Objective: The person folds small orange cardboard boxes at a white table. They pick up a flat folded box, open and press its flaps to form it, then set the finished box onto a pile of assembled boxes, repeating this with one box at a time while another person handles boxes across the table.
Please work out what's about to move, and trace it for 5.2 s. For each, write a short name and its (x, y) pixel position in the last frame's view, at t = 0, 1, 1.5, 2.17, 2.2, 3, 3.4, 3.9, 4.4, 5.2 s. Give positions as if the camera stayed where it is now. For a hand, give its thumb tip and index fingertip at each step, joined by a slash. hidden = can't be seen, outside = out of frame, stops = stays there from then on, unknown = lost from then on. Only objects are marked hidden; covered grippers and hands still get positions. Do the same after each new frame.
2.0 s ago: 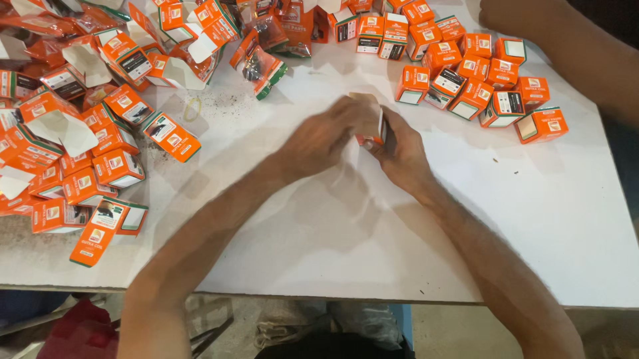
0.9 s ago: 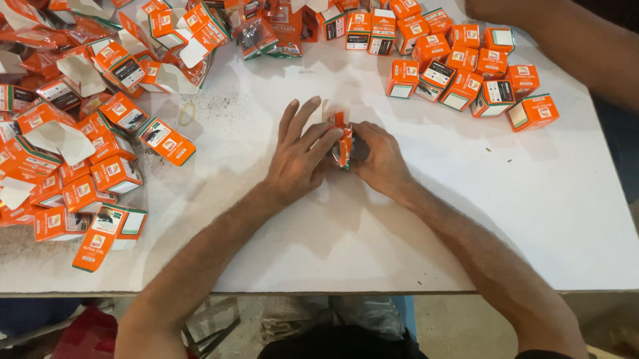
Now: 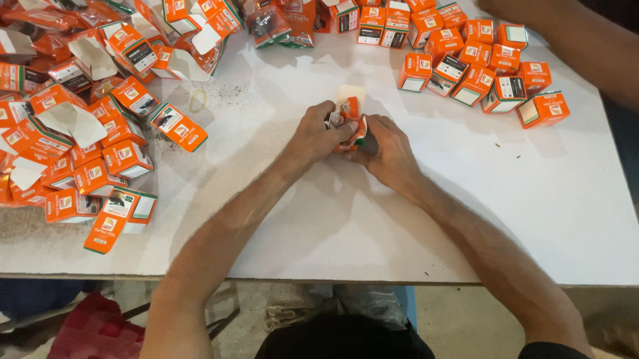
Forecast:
orange cardboard box: (349, 130) (351, 133) (346, 135) (349, 135) (350, 136) (401, 81) stops
orange cardboard box: (179, 128) (179, 128) (179, 128) (179, 128) (179, 128) (185, 122) (354, 127) (340, 139) (346, 144) (343, 147)
orange plastic parts packet: (269, 26) (269, 26) (269, 26) (269, 26) (269, 26) (269, 26) (269, 26) (262, 78) (351, 137) (343, 139)
left hand: (354, 123)/(345, 122) (342, 120)/(336, 97) (346, 126)/(343, 127) (343, 147)/(350, 135) (342, 147)/(350, 136) (191, 147)/(180, 115) (333, 78)/(327, 73) (262, 104)/(266, 78) (338, 152)/(337, 139) (340, 137)/(325, 112)
right hand: (345, 158)/(356, 126) (347, 152)/(362, 112) (349, 152)/(353, 132) (350, 152)/(367, 127) (349, 152)/(366, 127) (367, 120)/(390, 79) (350, 151)/(360, 114) (341, 163)/(344, 126) (348, 160)/(345, 131) (341, 164)/(345, 128)

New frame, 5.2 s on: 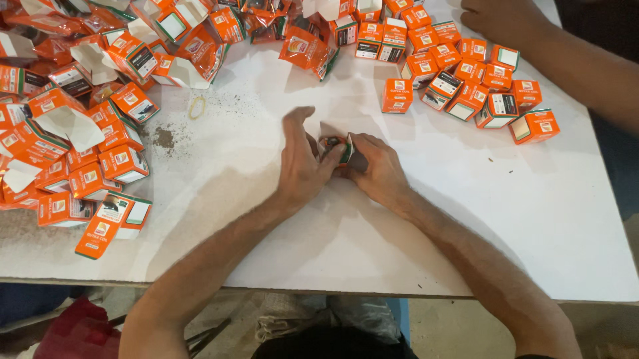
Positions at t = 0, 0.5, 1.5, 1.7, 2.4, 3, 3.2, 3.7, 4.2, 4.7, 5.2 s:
orange cardboard box: (339, 158) (335, 150) (343, 152) (342, 152) (414, 85) (424, 81) stops
orange cardboard box: hidden hidden hidden hidden hidden (356, 117) (345, 131) (341, 148) (330, 139) (329, 143) (334, 146)
orange plastic parts packet: (308, 52) (308, 52) (308, 52) (308, 52) (308, 52) (320, 98) (298, 110) (338, 144) (331, 142) (327, 142) hidden
left hand: (337, 148)/(322, 123) (321, 143)/(329, 143) (336, 166)/(337, 156) (336, 173)/(337, 163) unknown
right hand: (337, 174)/(342, 139) (343, 172)/(342, 144) (341, 168)/(356, 139) (341, 170)/(352, 135) (383, 118)/(416, 72) (356, 136)/(368, 104) (344, 150)/(354, 118) (339, 163)/(340, 130) (338, 164)/(343, 124) (343, 163)/(332, 131) (342, 163)/(349, 140)

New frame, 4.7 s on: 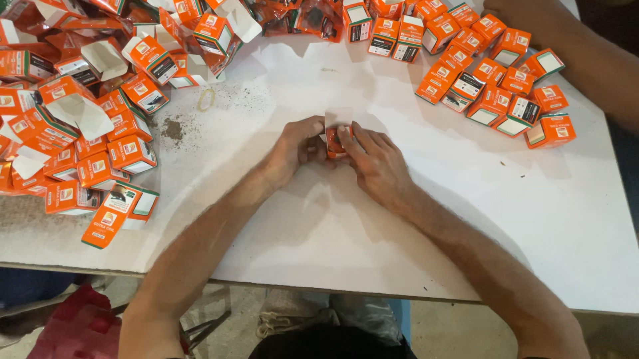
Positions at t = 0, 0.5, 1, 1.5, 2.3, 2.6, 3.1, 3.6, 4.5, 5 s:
orange cardboard box: (338, 141) (345, 143) (349, 144) (416, 78) stops
orange cardboard box: (213, 35) (213, 35) (213, 35) (217, 31) (365, 115) (350, 132) (348, 146) (344, 136) (342, 141) (342, 148)
orange plastic parts packet: hidden hidden hidden hidden hidden (318, 64) (348, 139) (344, 136) (343, 139) hidden
left hand: (327, 133)/(334, 135) (336, 155)/(347, 131) (342, 163)/(344, 151) (240, 41)/(209, 17) unknown
right hand: (351, 161)/(342, 128) (350, 161)/(359, 138) (350, 161)/(350, 142) (362, 139)/(383, 99) (361, 139)/(376, 106) (349, 154)/(358, 123) (350, 165)/(350, 133) (344, 167)/(346, 132) (344, 164)/(347, 144) (350, 163)/(367, 136)

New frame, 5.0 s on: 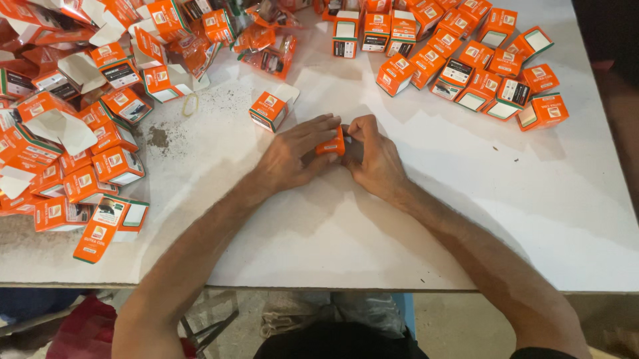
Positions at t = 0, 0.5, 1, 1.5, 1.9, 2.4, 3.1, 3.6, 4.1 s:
orange cardboard box: (332, 144) (337, 143) (384, 89) stops
orange cardboard box: (272, 109) (272, 109) (273, 103) (346, 126) (343, 129) (341, 141) (327, 135) stops
orange plastic parts packet: hidden (306, 75) (306, 75) (317, 67) (305, 92) (334, 131) (322, 130) (329, 135) hidden
left hand: (330, 157)/(333, 133) (327, 162)/(336, 149) (292, 122)/(268, 94) (304, 82)/(330, 57) (302, 111)/(299, 93) (338, 151)/(336, 127) (326, 135)/(320, 129) (327, 130)/(329, 120) (327, 150)/(331, 132)
right hand: (342, 159)/(356, 129) (341, 162)/(340, 145) (349, 141)/(359, 108) (343, 146)/(351, 112) (341, 153)/(349, 119) (336, 160)/(337, 130) (333, 158)/(333, 123) (335, 159)/(341, 133) (337, 156)/(350, 125)

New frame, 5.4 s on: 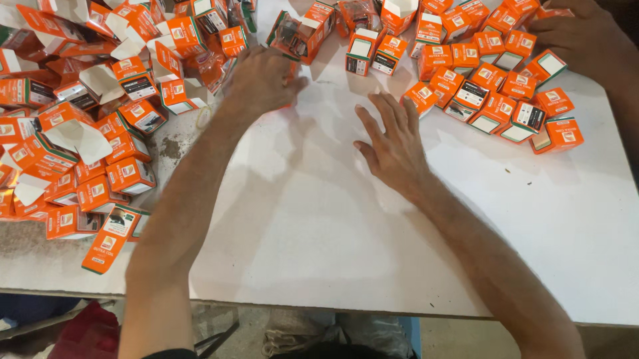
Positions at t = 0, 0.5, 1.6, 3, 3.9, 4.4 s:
orange cardboard box: (313, 30) (327, 20) (340, 152) (334, 155) (340, 158) (389, 104)
orange plastic parts packet: (283, 92) (247, 112) (316, 142) (332, 154) hidden hidden
left hand: (302, 82)/(285, 74) (322, 18)/(314, 41) (311, 150)/(302, 138) (322, 145)/(323, 147) (338, 169)/(340, 158) (336, 129)/(335, 105)
right hand: (358, 144)/(362, 107) (359, 143)/(374, 100) (339, 178)/(345, 143) (338, 176)/(337, 145) (345, 173)/(357, 146) (382, 124)/(394, 87)

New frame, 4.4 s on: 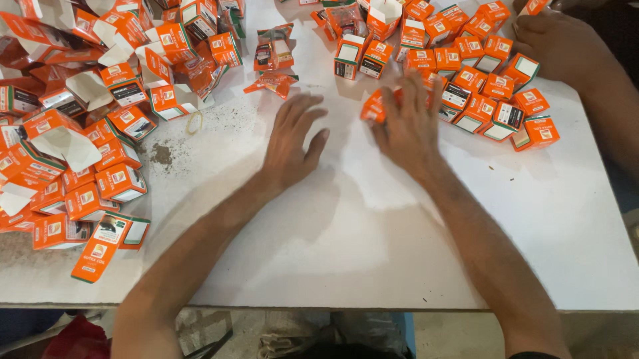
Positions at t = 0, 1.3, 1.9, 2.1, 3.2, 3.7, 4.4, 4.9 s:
orange cardboard box: (376, 107) (415, 92) (415, 92) (415, 92) (415, 92) (415, 92) (415, 92) hidden
orange cardboard box: (348, 56) (338, 146) (335, 149) (337, 151) (331, 154) (335, 156) (354, 126) (415, 99)
orange cardboard box: (375, 59) (375, 59) (375, 59) (375, 59) (375, 59) (375, 59) (375, 59) (384, 78)
orange plastic parts packet: (273, 84) (297, 129) (334, 152) (339, 150) hidden hidden hidden hidden
left hand: (327, 132)/(324, 108) (293, 140)/(292, 119) (332, 158)/(334, 144) (330, 148)/(330, 132) (323, 138)/(327, 142) (328, 169)/(337, 151) (318, 152)/(315, 131) (383, 100)/(387, 63)
right hand: (370, 126)/(381, 91) (335, 168)/(340, 135) (332, 176)/(338, 135) (331, 174)/(340, 135) (332, 173)/(334, 148) (335, 167)/(353, 144) (350, 143)/(355, 106) (403, 113)/(421, 77)

